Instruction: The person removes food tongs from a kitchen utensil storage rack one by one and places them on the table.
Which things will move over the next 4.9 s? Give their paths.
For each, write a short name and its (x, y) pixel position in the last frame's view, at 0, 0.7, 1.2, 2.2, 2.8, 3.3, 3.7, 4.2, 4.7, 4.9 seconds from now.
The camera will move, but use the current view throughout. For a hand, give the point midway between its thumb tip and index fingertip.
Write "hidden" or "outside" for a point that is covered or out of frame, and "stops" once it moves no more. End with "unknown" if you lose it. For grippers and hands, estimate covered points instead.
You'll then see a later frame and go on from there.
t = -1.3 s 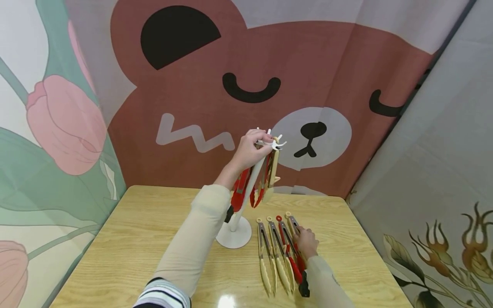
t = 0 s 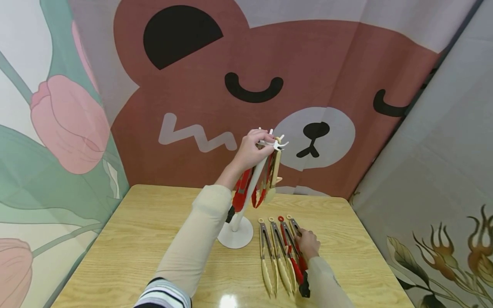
right hand: (300, 234) (299, 234) (300, 232) (303, 228) (303, 225) (303, 219) (303, 218) (302, 206) (302, 202) (301, 202)

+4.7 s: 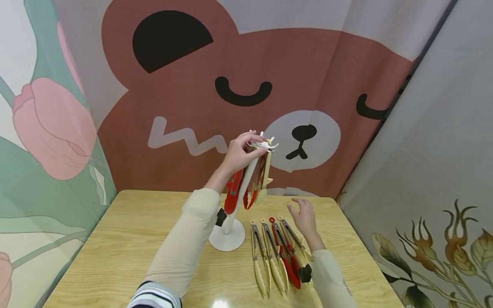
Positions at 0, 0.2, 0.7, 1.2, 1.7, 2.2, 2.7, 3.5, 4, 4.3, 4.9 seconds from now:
left hand: (267, 146) (264, 145) (258, 145) (255, 144) (250, 146) (238, 155) (226, 175) (215, 196) (211, 208) (211, 211) (209, 214)
right hand: (292, 202) (291, 202) (290, 203) (290, 203) (290, 202) (289, 201) (289, 200) (288, 199) (288, 198) (288, 195) (286, 184)

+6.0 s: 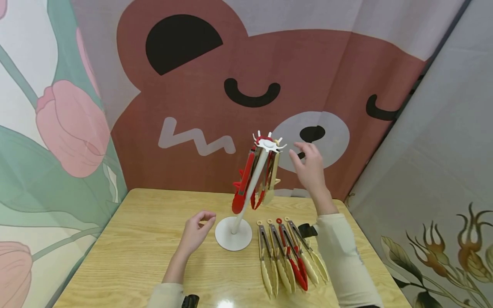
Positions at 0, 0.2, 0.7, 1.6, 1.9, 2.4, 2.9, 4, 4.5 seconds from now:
right hand: (294, 148) (287, 142) (270, 133) (262, 142) (260, 141) (260, 142) (262, 138) stops

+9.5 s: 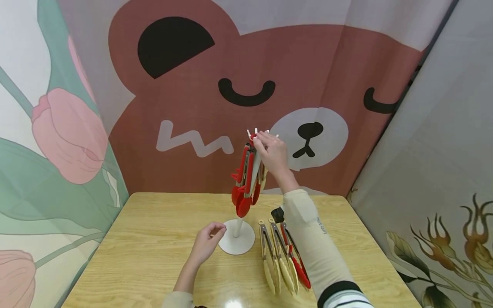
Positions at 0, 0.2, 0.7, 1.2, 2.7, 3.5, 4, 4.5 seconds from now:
left hand: (228, 229) (230, 224) (232, 214) (237, 203) (247, 193) (255, 190) (251, 190) (244, 193)

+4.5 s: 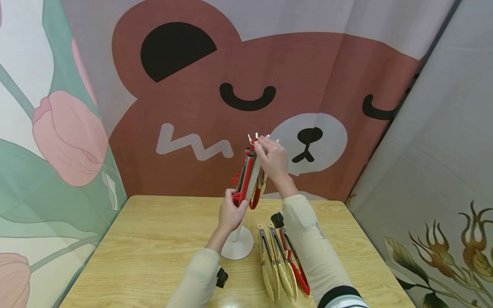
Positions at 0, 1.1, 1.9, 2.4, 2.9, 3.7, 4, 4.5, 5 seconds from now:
red-tipped steel tongs: (243, 187) (241, 186) (237, 182) (232, 183) (223, 183) (211, 187) (208, 192) (205, 199) (202, 205)
left hand: (244, 197) (242, 194) (240, 189) (236, 189) (227, 190) (214, 197) (211, 200) (209, 205) (206, 211)

